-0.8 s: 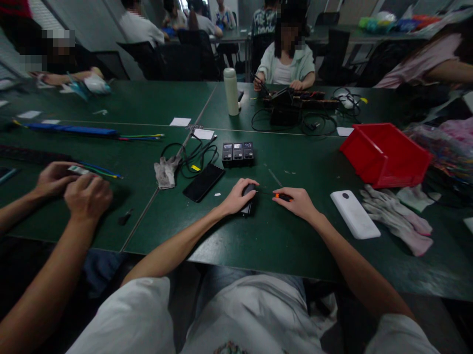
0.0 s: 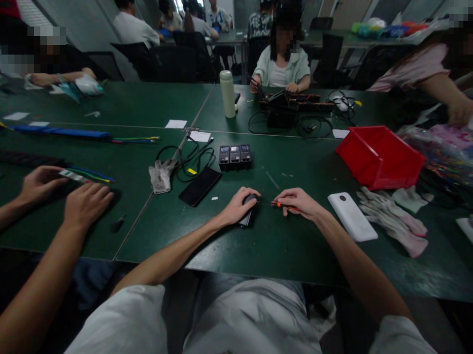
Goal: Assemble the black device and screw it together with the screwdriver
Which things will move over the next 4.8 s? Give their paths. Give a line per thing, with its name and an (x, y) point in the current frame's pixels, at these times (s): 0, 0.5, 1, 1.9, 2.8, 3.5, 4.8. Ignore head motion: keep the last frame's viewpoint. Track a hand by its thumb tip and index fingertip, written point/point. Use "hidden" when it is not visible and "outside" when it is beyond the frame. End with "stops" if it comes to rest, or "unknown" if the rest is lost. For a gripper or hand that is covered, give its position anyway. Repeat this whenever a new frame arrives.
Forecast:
right hand: (278, 202)/(274, 201) (277, 203)/(274, 202) (279, 204)/(275, 202) (278, 197)/(272, 197) (277, 203)/(270, 195) (279, 192)/(271, 190) (282, 189)/(274, 192)

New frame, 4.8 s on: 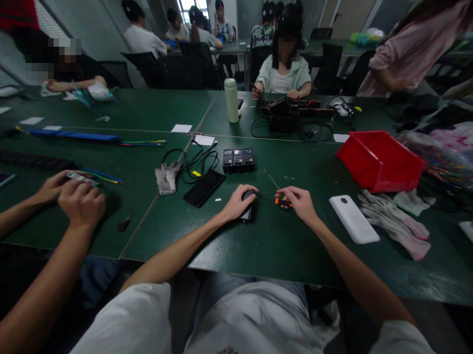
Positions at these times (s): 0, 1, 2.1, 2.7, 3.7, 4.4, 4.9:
right hand: (284, 190)/(277, 193) (274, 206)/(269, 200) (276, 198)/(275, 203) stops

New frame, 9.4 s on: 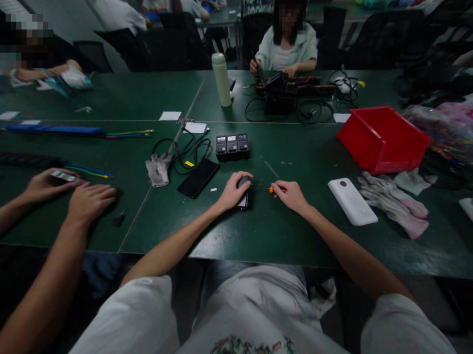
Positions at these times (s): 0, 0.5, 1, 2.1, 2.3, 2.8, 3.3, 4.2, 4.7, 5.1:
right hand: (273, 185)/(272, 194) (273, 186)/(272, 190) (277, 179)/(272, 184) (273, 183)/(272, 187) (273, 184)/(272, 186) (282, 174)/(275, 180) (280, 176)/(278, 182) stops

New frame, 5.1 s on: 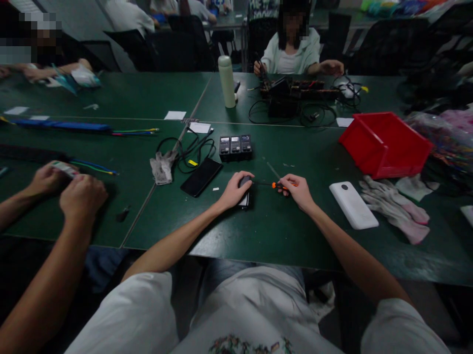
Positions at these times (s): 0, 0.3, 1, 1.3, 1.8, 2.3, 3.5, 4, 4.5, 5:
right hand: (280, 180)/(279, 184) (280, 179)/(279, 184) (280, 181)/(279, 182) (280, 181)/(280, 179) (279, 184)/(281, 178) (280, 179)/(280, 178) (282, 178)/(284, 174) (283, 179)/(284, 172) (284, 177)/(283, 175) (283, 177)/(283, 177)

